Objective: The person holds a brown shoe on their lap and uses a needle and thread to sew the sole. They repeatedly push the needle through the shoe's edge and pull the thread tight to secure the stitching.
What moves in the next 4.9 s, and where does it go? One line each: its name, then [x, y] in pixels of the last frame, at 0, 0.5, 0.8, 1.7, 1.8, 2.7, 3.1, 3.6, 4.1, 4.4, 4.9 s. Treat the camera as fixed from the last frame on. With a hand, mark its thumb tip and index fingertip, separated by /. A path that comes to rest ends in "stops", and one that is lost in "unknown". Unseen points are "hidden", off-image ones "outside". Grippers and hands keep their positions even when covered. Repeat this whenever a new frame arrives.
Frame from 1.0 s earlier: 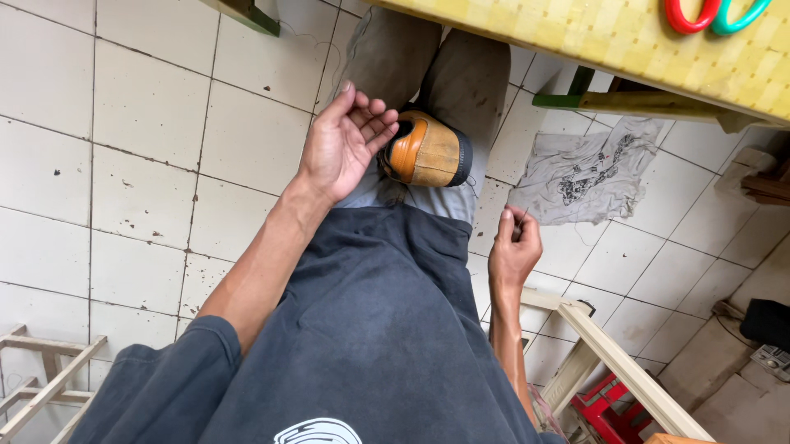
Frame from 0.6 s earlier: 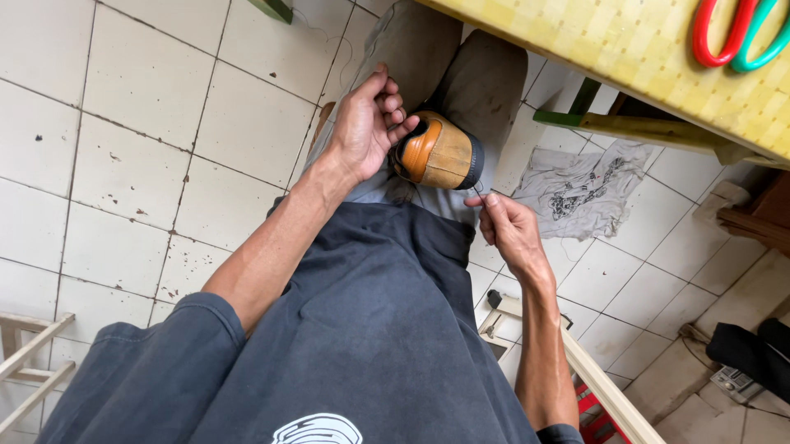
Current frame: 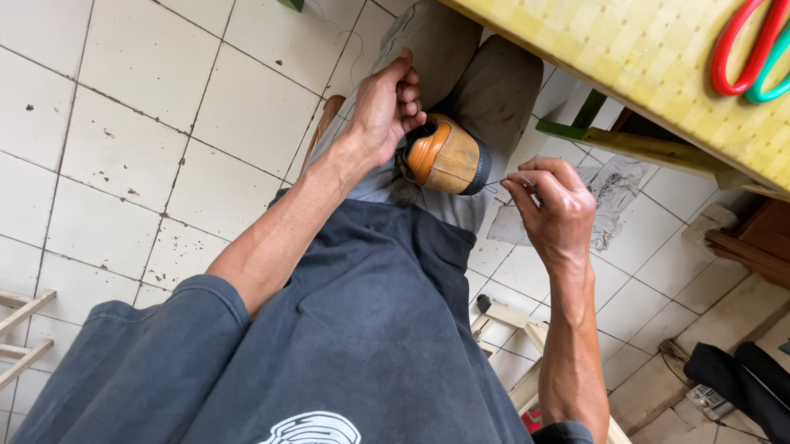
brown and orange shoe: [444, 157] [434, 148] [423, 146] [433, 151] [433, 151] [442, 150] [441, 147] [442, 147] [446, 150] [443, 148] [437, 141]
dark-handled sewing awl: [531, 190] [507, 170] [495, 164] [551, 242] [549, 243] [500, 196] [504, 195] [504, 196] [508, 195] [493, 190] [485, 178]
thin dark thread: [494, 185] [397, 101] [403, 98] [350, 108] [359, 106] [366, 109] stops
left hand: [409, 47]/[412, 80] [398, 6]/[388, 44] unknown
right hand: [503, 178]/[513, 180] [475, 155]/[484, 163] [466, 145]/[474, 153] [534, 231]/[550, 224] [534, 243]/[552, 231] [488, 199]/[480, 179] [488, 193]/[478, 176] [488, 204]/[484, 181] [492, 195]/[492, 187] [487, 190]/[486, 185] [473, 177]/[473, 175]

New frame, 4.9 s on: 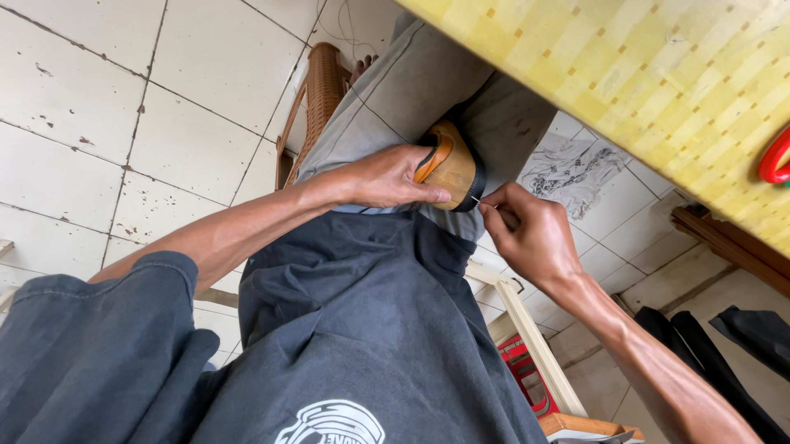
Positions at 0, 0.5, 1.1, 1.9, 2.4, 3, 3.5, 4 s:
brown and orange shoe: [452, 165] [454, 167] [451, 165] [448, 187] [441, 196] [445, 194] [466, 220] [468, 204]
dark-handled sewing awl: [499, 212] [497, 209] [487, 201] [488, 241] [459, 257] [467, 252] [501, 271] [501, 254]
left hand: [455, 198]/[449, 184] [452, 198]/[452, 184] [453, 199]/[449, 184] [463, 239]/[459, 219] [442, 251]/[439, 232] [446, 246]/[444, 230] [472, 283]/[454, 253] [413, 199]/[398, 189]
right hand: [486, 209]/[486, 207] [485, 210]/[482, 210] [482, 205]/[481, 199] [479, 245]/[482, 231] [468, 253]/[464, 248] [461, 245]/[461, 244] [489, 267]/[494, 259] [485, 250]/[490, 243]

